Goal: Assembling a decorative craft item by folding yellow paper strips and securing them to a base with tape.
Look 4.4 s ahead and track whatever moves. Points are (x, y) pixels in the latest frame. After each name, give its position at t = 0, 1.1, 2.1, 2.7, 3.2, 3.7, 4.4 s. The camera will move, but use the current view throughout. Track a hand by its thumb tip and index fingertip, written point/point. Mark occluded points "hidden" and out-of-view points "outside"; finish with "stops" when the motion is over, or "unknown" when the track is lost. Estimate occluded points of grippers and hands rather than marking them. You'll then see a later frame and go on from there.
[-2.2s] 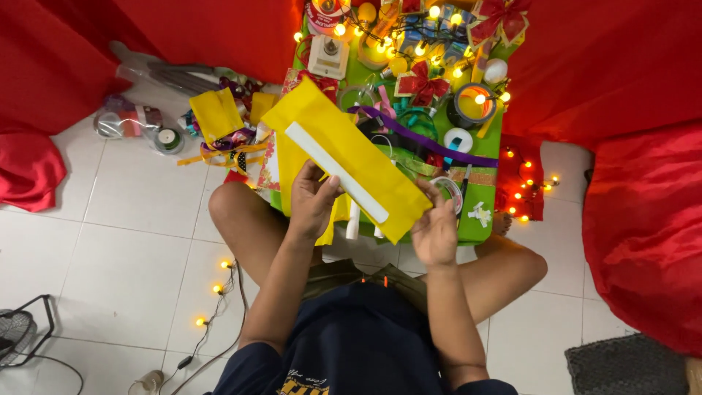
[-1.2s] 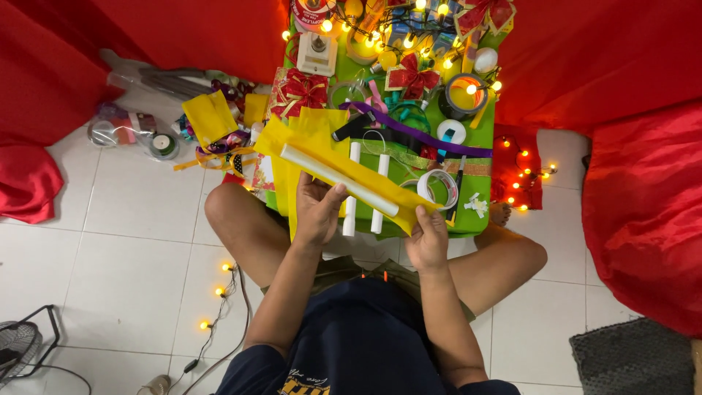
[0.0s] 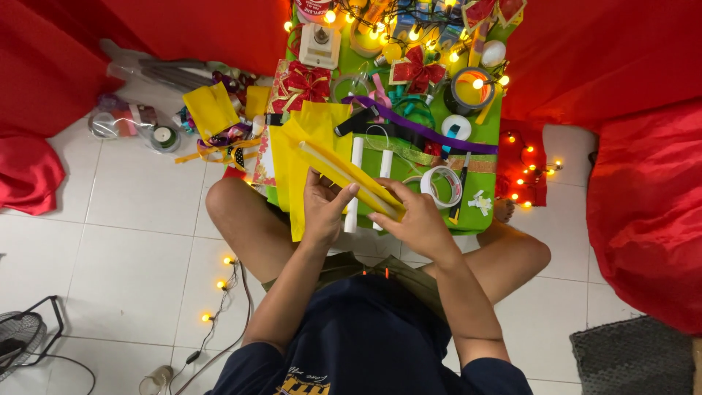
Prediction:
yellow paper strip: (347, 177) (347, 191) (351, 205) (350, 206) (297, 179) (313, 168) (315, 167)
left hand: (355, 186)/(334, 166) (362, 204)/(357, 186) (357, 222)/(358, 202) (359, 226)/(357, 216) (310, 197)/(307, 184) (310, 175)/(312, 166) (312, 171)/(306, 155)
right hand: (373, 220)/(375, 180) (376, 229)/(373, 183) (377, 238)/(368, 194) (372, 238)/(364, 192) (384, 223)/(379, 190) (399, 222)/(393, 196) (449, 210)/(450, 197)

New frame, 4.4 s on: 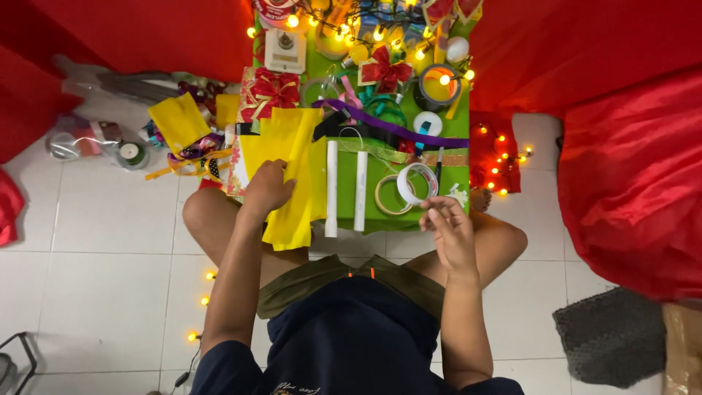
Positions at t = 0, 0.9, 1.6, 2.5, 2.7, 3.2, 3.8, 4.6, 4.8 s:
white tape roll: (417, 184) (419, 184) (423, 200) (397, 219) (395, 220) (392, 217) (392, 239) (354, 190) (353, 186)
left hand: (292, 181)/(284, 164) (279, 187)/(271, 173) (369, 228)/(376, 221) (379, 233)/(380, 231) (377, 232)/(381, 231) (370, 227)/(373, 222) (383, 279)/(387, 251) (336, 192)/(355, 198) (340, 188)/(356, 199)
right hand: (432, 212)/(433, 198) (416, 204)/(418, 194) (432, 221)/(434, 211) (403, 245)/(406, 234) (402, 244)/(402, 232) (400, 240)/(398, 228) (407, 249)/(396, 238) (433, 189)/(445, 179) (432, 192)/(440, 183)

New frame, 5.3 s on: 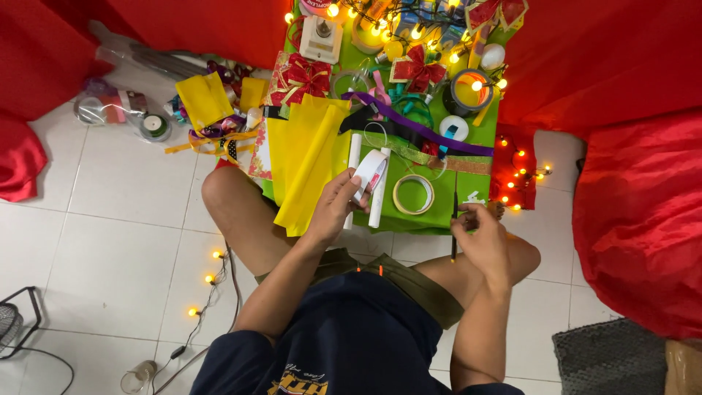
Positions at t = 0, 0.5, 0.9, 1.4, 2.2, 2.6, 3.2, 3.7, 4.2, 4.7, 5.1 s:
white tape roll: (370, 176) (364, 179) (365, 187) (369, 193) (366, 190) (366, 189) (365, 188) (363, 184) (368, 188) (333, 184) (355, 203)
black craft knife: (455, 223) (414, 236) (403, 233) (399, 234) (397, 230) (396, 229) (397, 227) (402, 226) (400, 225) (473, 188) (455, 189)
left hand: (356, 176)/(368, 189) (362, 200)/(374, 191) (368, 220)/(374, 210) (371, 230)/(378, 215) (367, 225)/(374, 212) (365, 224)/(372, 211) (369, 222)/(377, 206) (368, 219)/(376, 206) (370, 222)/(379, 206) (334, 211)/(341, 193) (355, 234)/(362, 218)
right hand: (453, 224)/(459, 211) (424, 243)/(418, 231) (423, 236)/(415, 229) (416, 235)/(404, 229) (410, 233)/(406, 229) (408, 232)/(405, 229) (407, 230)/(403, 227) (414, 228)/(410, 224) (410, 225)/(405, 223) (468, 199)/(479, 193) (449, 189)/(463, 181)

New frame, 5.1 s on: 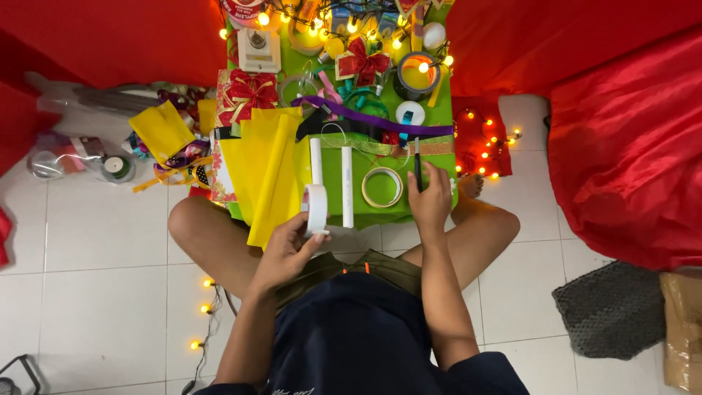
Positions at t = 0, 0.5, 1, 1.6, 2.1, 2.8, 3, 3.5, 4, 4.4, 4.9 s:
yellow paper strip: (276, 176) (276, 176) (276, 176) (276, 176) (276, 176) (276, 176) (276, 176) (276, 176) (287, 182) (315, 196) (319, 197)
white tape roll: (315, 208) (354, 246) (383, 181) (377, 177) stops
small white tape piece: (321, 233) (343, 268) (300, 211) (337, 224) (339, 224) (352, 220) (370, 216) (372, 215) (368, 211) (338, 194) (325, 196)
left hand: (323, 239)/(327, 221) (342, 272)/(353, 241) (305, 215)/(297, 198) (340, 229)/(332, 211) (344, 229)/(337, 213) (353, 238)/(340, 209) (295, 199)/(286, 180) (270, 179)/(259, 166) (289, 191)/(275, 173) (317, 202)/(302, 187) (322, 202)/(306, 186)
right hand: (412, 174)/(424, 164) (376, 257)/(365, 242) (376, 204)/(381, 193) (351, 225)/(346, 221) (350, 227)/(347, 225) (361, 220)/(359, 220) (377, 217)/(373, 214) (379, 218)/(376, 216) (376, 209)/(373, 208) (338, 192)/(336, 194) (328, 202)/(330, 204)

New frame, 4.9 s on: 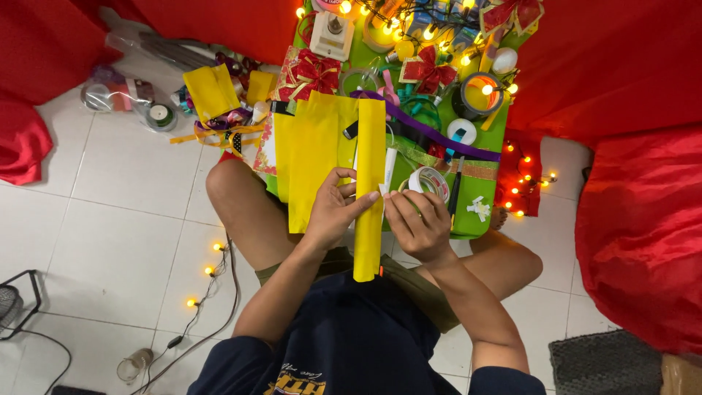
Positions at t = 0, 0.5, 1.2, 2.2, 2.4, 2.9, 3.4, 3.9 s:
right hand: (386, 197)/(386, 199) (391, 195)/(389, 200) (392, 198)/(393, 201) (393, 199)/(389, 203) (393, 199)/(390, 204) (392, 199)/(390, 202) (401, 206)/(394, 197) (387, 191)/(387, 207)

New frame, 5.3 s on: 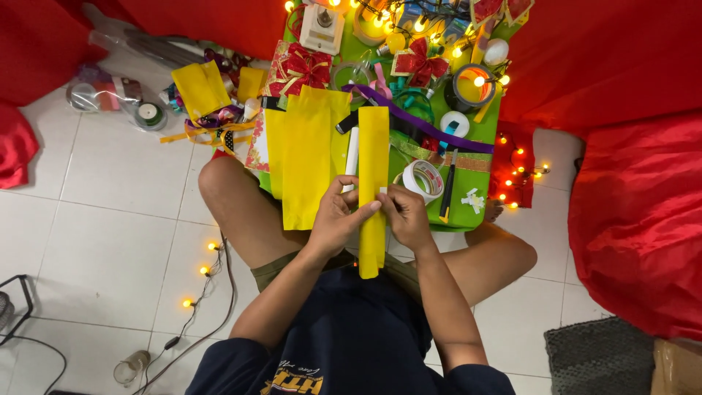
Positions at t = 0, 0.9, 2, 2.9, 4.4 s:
yellow paper strip: (373, 192) (368, 192) (353, 190) (369, 193) (379, 197)
small white tape piece: (383, 192) (381, 195) hidden (388, 200) (394, 203)
left hand: (379, 205)/(364, 184) (374, 204)/(361, 185) (344, 176)/(328, 152) (375, 210)/(375, 188) (385, 217)/(381, 195)
right hand: (379, 191)/(384, 215) (385, 200)/(379, 203) (372, 229)/(379, 213) (376, 242)/(382, 222) (393, 204)/(391, 209)

